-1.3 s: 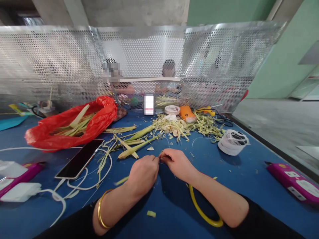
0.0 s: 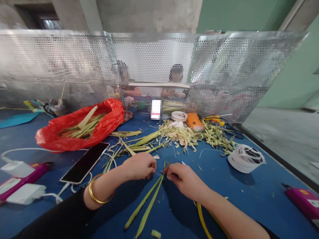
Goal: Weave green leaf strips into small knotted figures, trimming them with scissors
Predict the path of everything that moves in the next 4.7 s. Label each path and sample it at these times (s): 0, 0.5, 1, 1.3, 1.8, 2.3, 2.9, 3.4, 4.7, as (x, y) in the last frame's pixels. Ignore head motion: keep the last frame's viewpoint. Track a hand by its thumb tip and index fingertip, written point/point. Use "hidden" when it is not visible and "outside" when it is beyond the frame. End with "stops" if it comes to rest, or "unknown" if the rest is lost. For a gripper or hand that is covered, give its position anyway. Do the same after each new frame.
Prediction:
bundle of green leaf strips: (151, 197) (148, 194) (150, 197) (150, 197) (150, 195) (148, 196) (149, 196) (146, 196) (148, 182)
thin white string: (159, 174) (164, 173) (171, 175) (175, 177) (172, 177) (167, 174) (178, 186) (179, 186) (167, 172)
left hand: (122, 171)/(122, 176) (136, 161)/(134, 168) (137, 175)/(138, 173) (138, 170)/(137, 171) (139, 169)/(137, 170) (137, 169)/(137, 168) (132, 166)/(135, 169) (137, 165)/(135, 169) (133, 155)/(128, 161)
right hand: (142, 176)/(140, 183) (141, 177)/(141, 182) (139, 170)/(141, 175) (142, 162)/(138, 163) (143, 169)/(141, 173) (140, 173)/(138, 175) (143, 168)/(137, 166) (143, 168)/(134, 168) (139, 163)/(140, 168)

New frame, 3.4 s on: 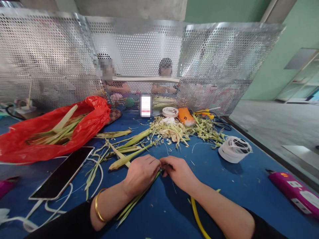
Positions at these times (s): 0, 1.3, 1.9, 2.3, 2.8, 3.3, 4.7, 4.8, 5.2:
bundle of green leaf strips: (140, 197) (141, 183) (143, 190) (143, 191) (144, 191) (142, 181) (142, 187) stops
thin white string: (172, 183) (160, 170) (163, 175) (163, 174) (162, 171) (161, 167) (162, 157) (162, 157) (161, 167)
left hand: (129, 165)/(127, 170) (124, 156)/(119, 162) (130, 159)/(125, 166) (129, 159)/(126, 164) (130, 162)/(128, 165) (127, 157)/(124, 161) (132, 161)/(129, 164) (131, 162)/(129, 164) (132, 166)/(129, 165)
right hand: (136, 167)/(127, 169) (131, 164)/(132, 169) (132, 167)/(135, 172) (133, 163)/(135, 167) (136, 161)/(136, 162) (133, 174)/(136, 178) (136, 162)/(135, 166) (134, 164)/(134, 168) (137, 162)/(131, 162)

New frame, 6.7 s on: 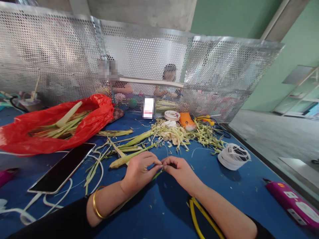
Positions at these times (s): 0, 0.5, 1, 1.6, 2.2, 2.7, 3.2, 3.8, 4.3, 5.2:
bundle of green leaf strips: (152, 179) (143, 187) (140, 184) (141, 192) (154, 192) (140, 178) (135, 176) (148, 151) (143, 153) (146, 157)
scissors with red and yellow handles: (195, 205) (195, 205) (195, 205) (195, 205) (195, 205) (195, 205) (195, 194) (205, 200) (197, 221) (191, 211)
thin white string: (162, 167) (163, 167) (160, 165) (160, 169) (162, 162) (160, 159) hidden hidden hidden hidden
left hand: (130, 165)/(131, 168) (129, 163)/(131, 167) (124, 159)/(123, 162) (129, 162)/(127, 167) (133, 161)/(132, 162) (130, 160)/(130, 160) (124, 147)/(119, 152) (122, 144)/(121, 148) (115, 145)/(117, 147) (117, 150)/(117, 154)
right hand: (132, 166)/(134, 170) (137, 166)/(136, 170) (139, 174)/(137, 177) (134, 172)/(133, 177) (133, 164)/(133, 169) (134, 163)/(132, 168) (162, 190)/(155, 176) (169, 204)/(161, 182) (167, 194)/(132, 194) (145, 179)/(124, 182)

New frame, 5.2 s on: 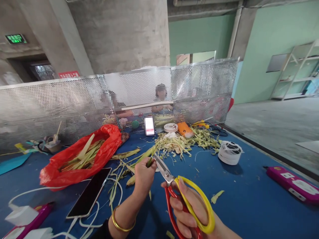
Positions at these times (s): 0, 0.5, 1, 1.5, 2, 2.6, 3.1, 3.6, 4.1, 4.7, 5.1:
bundle of green leaf strips: (150, 163) (151, 157) (153, 152) (141, 161) (149, 163) (143, 161) (135, 155) (138, 156) (137, 157) (136, 170) (156, 168)
scissors with red and yellow handles: (177, 189) (212, 197) (281, 224) (200, 158) (212, 174) stops
small rectangular green leaf scrap: (170, 234) (170, 234) (170, 234) (170, 234) (170, 234) (170, 234) (170, 234) outside (170, 180) hidden hidden
narrow yellow-green leaf scrap: (217, 197) (217, 197) (217, 197) (217, 197) (217, 197) (195, 201) hidden hidden hidden hidden hidden
left hand: (125, 162)/(126, 166) (140, 139)/(139, 138) (128, 152)/(128, 143) (115, 160)/(116, 158) (124, 162)/(122, 173) (121, 160)/(121, 169) (113, 155)/(114, 164) (118, 158)/(119, 167) (118, 157)/(120, 167) (110, 154)/(113, 158) (123, 151)/(130, 153)
right hand: (148, 178)/(134, 185) (183, 210)/(175, 188) (245, 217)/(220, 207) (173, 164)/(164, 155) (188, 184)/(188, 182) (178, 207)/(174, 210) (133, 166)/(133, 163) outside (148, 178)/(145, 181) (140, 156)/(141, 159) (134, 168)/(134, 172)

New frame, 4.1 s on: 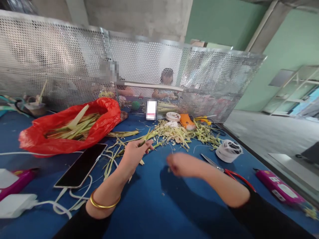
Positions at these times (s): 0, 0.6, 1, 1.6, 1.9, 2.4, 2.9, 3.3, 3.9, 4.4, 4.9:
bundle of green leaf strips: (142, 144) (138, 156) (160, 157) (163, 162) (158, 166) (158, 171) (165, 169) (166, 163) (163, 165) (155, 163) (160, 161)
left hand: (122, 140)/(121, 150) (112, 135)/(114, 140) (126, 135)/(134, 138) (132, 138)/(131, 142) (129, 140)/(130, 143) (134, 146)/(135, 147) (138, 152)/(138, 154) (143, 151)/(142, 151) (144, 158)/(145, 159) (135, 148)/(138, 148) (135, 151)/(136, 145)
right hand: (147, 165)/(144, 168) (142, 144)/(141, 146) (138, 153)/(135, 158) (133, 160)/(137, 168) (137, 156)/(136, 163) (146, 148)/(143, 151) (143, 156)/(138, 155) (145, 150)/(145, 154) (143, 151)/(141, 153) (146, 150)/(142, 152) (134, 164)/(137, 168)

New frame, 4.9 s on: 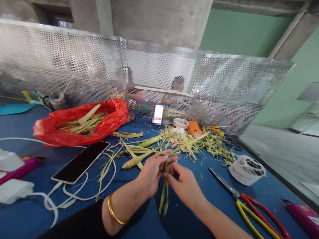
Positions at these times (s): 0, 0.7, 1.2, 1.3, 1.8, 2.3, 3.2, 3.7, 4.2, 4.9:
bundle of green leaf strips: (166, 174) (166, 177) (162, 163) (163, 164) (166, 166) (171, 170) (180, 187) (159, 168) (168, 170) (178, 166)
left hand: (138, 157)/(140, 152) (138, 155)/(140, 153) (136, 151)/(139, 151) (137, 152)/(140, 151) (139, 158)/(140, 157) (141, 159)/(141, 159) (156, 186)/(157, 189) (135, 157)/(138, 158) (141, 161)/(143, 161) (143, 166)/(151, 160)
right hand: (135, 173)/(138, 178) (137, 176)/(138, 175) (148, 160)/(151, 172) (150, 160)/(152, 171) (145, 162)/(146, 159) (153, 152)/(153, 158) (143, 169)/(143, 175) (137, 182)/(131, 182) (142, 173)/(138, 175) (151, 158)/(150, 162)

